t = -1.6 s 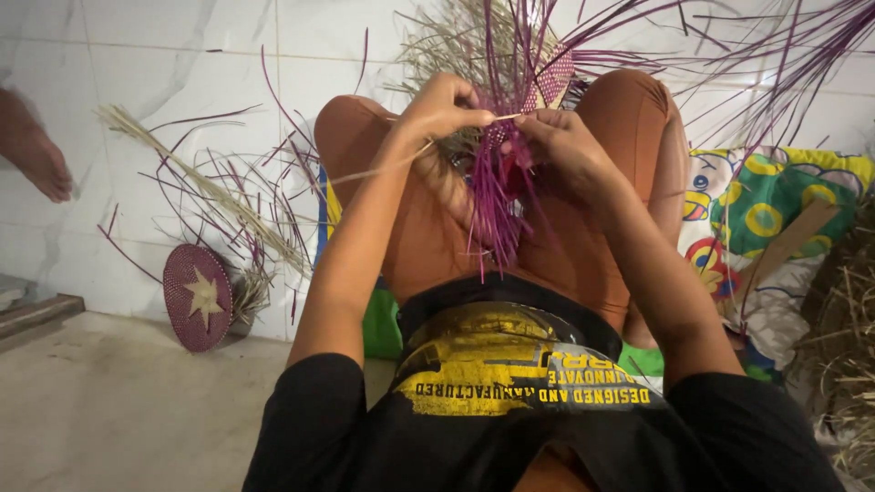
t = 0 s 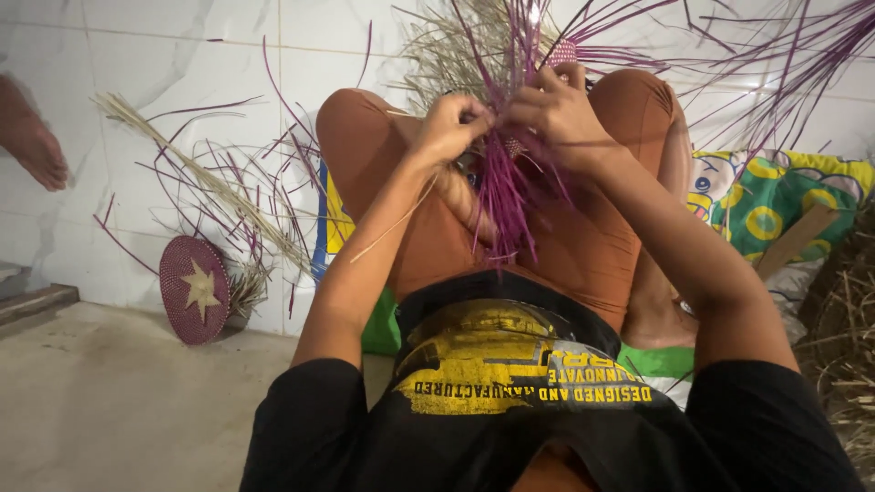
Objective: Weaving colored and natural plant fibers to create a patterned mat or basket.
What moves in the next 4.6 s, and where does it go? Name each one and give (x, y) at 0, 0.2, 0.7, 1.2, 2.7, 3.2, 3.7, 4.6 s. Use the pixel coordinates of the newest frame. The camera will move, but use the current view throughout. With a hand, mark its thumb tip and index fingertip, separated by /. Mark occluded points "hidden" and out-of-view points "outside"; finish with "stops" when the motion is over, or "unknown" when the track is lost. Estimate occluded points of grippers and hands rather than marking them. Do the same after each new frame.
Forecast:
thin pale straw strand: (407, 213) (418, 227) hidden hidden (412, 160) (406, 163) stops
left hand: (493, 123)/(488, 123) (493, 118)/(487, 118) (493, 112)/(493, 108) (501, 113)/(499, 110) (501, 111)/(504, 104) (501, 113)/(502, 110) (496, 112)/(500, 103) (510, 103)/(499, 109)
right hand: (509, 127)/(506, 122) (500, 105)/(514, 104) (501, 105)/(506, 97) (506, 96)/(514, 93) (515, 87)/(520, 74) (517, 118)/(514, 110) (513, 107)/(520, 104) (518, 130)/(518, 114)

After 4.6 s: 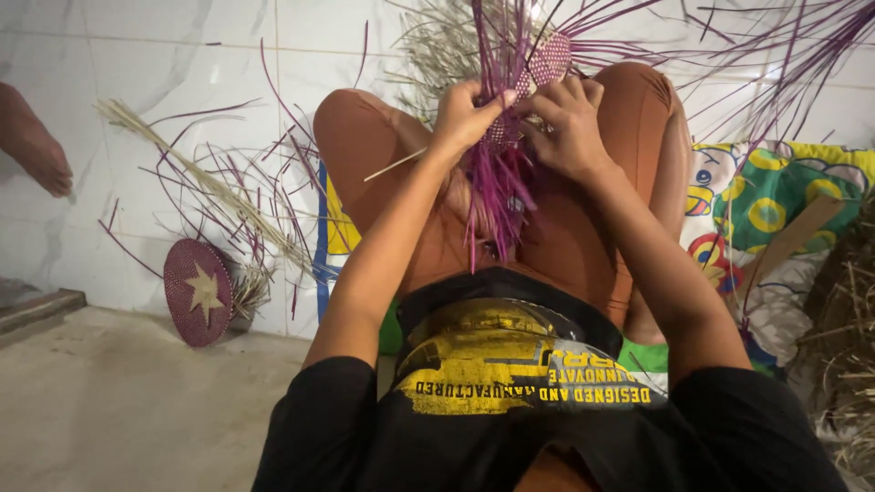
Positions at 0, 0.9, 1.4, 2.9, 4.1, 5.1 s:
unfinished purple and straw woven piece: (517, 90) (540, 63) outside (604, 32) (581, 10) (581, 10)
thin pale straw strand: (402, 161) (415, 126) hidden hidden hidden hidden
thin pale straw strand: hidden hidden hidden hidden (739, 209) (648, 135)
left hand: (510, 98)/(499, 105) (545, 66)/(532, 68) (509, 10)/(512, 3) (524, 32)/outside (530, 78)/(480, 47) (573, 195)/(565, 190)
right hand: (518, 126)/(518, 110) (485, 119)/(586, 32) (572, 54)/outside (542, 127)/(546, 127) (736, 244)/(741, 237) (594, 140)/(609, 148)

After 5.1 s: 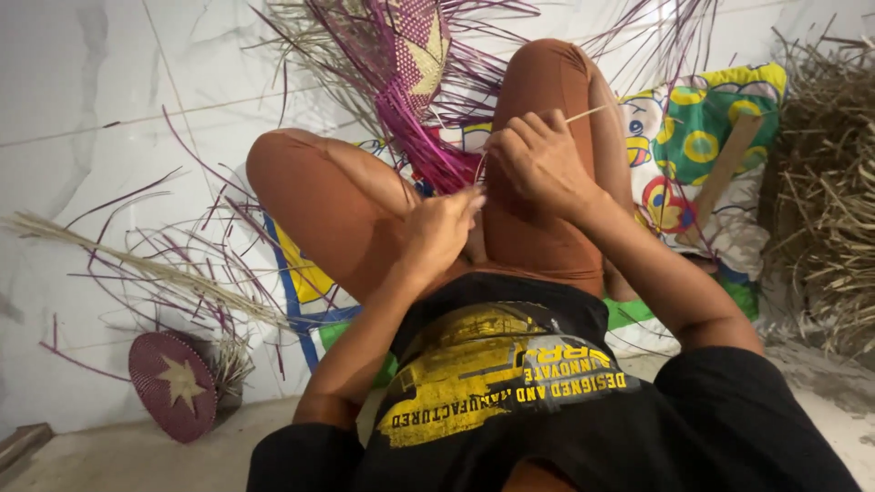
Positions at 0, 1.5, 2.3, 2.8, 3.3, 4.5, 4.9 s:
thin pale straw strand: (536, 131) (529, 183) (507, 70) (494, 115) (449, 132) (458, 129) (456, 130)
left hand: (488, 206)/(482, 200) (499, 231)/(501, 229) (501, 135)/(496, 118) (476, 161)/(476, 162) (450, 170)/(456, 166) (434, 172)/(438, 178) (441, 146)/(451, 145)
right hand: (486, 152)/(503, 154) (669, 143)/(680, 149) (549, 116)/(559, 122) (523, 114)/(531, 99) (633, 15)/(627, 21) unknown

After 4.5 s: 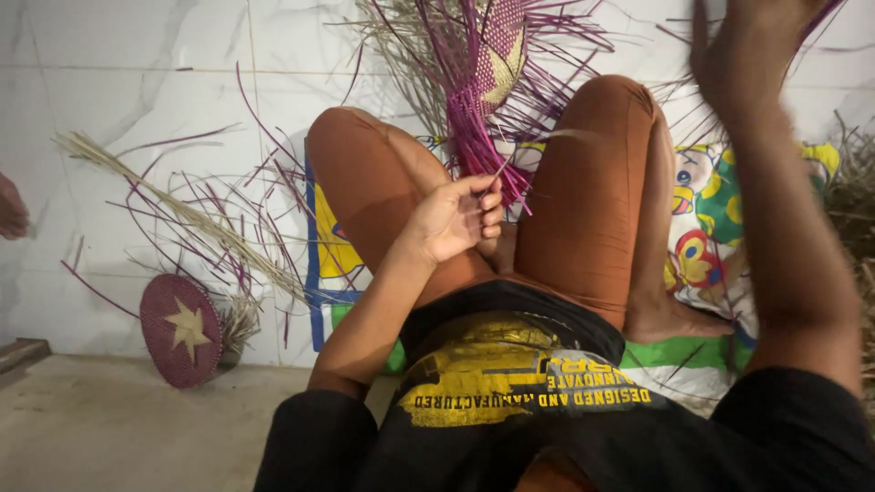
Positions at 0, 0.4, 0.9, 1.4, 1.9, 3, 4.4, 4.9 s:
thin pale straw strand: (522, 144) (518, 144) (501, 139) (465, 90) (477, 78) (483, 68) (480, 89) (480, 90)
left hand: (488, 179)/(492, 185) (500, 156)/(509, 157) (488, 129)/(489, 118) (437, 99)/(439, 85) (443, 96)/(444, 87) (472, 83)/(473, 76) (471, 100)/(472, 99) (474, 102)/(473, 99)

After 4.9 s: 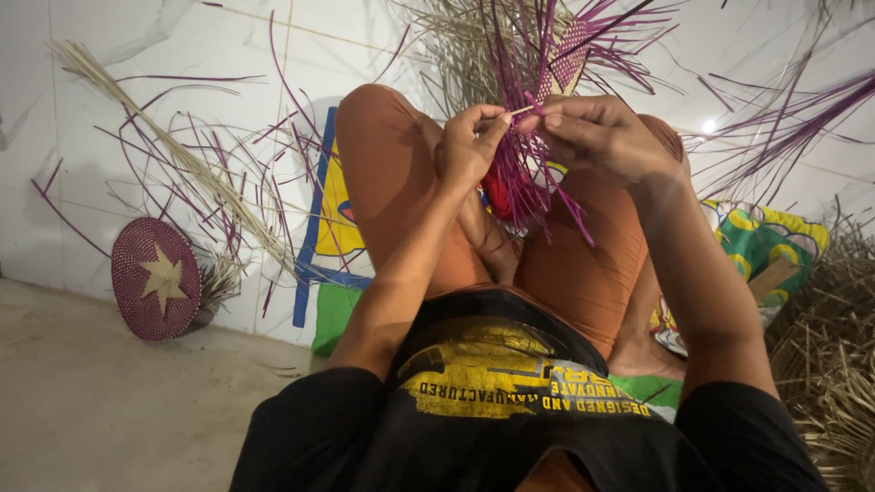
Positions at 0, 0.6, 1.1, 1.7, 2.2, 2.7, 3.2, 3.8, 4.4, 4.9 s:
right hand: (551, 120)/(529, 122) (538, 112)/(533, 106) (528, 112)/(532, 109) (558, 99)/(560, 94) (570, 122)/(544, 101) (513, 121)/(513, 113) (511, 120)/(507, 115) (516, 95)/(513, 97) (511, 115)/(510, 113) (506, 110)/(511, 103)

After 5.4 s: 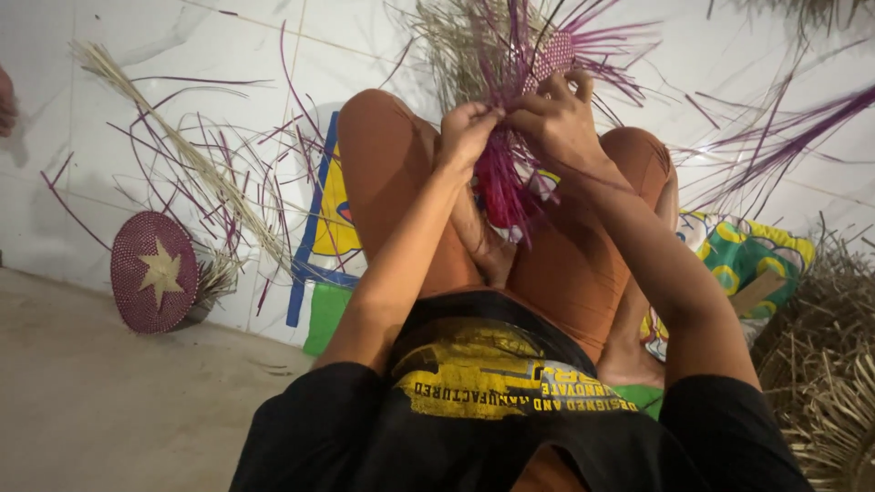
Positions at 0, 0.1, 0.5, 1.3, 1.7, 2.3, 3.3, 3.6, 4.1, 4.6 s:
right hand: (511, 119)/(505, 121) (510, 121)/(505, 124) (515, 104)/(521, 95) (515, 102)/(522, 94) (536, 99)/(530, 96) (532, 103)/(532, 100) (504, 108)/(512, 91) (513, 118)/(507, 121) (511, 118)/(509, 123) (524, 113)/(542, 111)

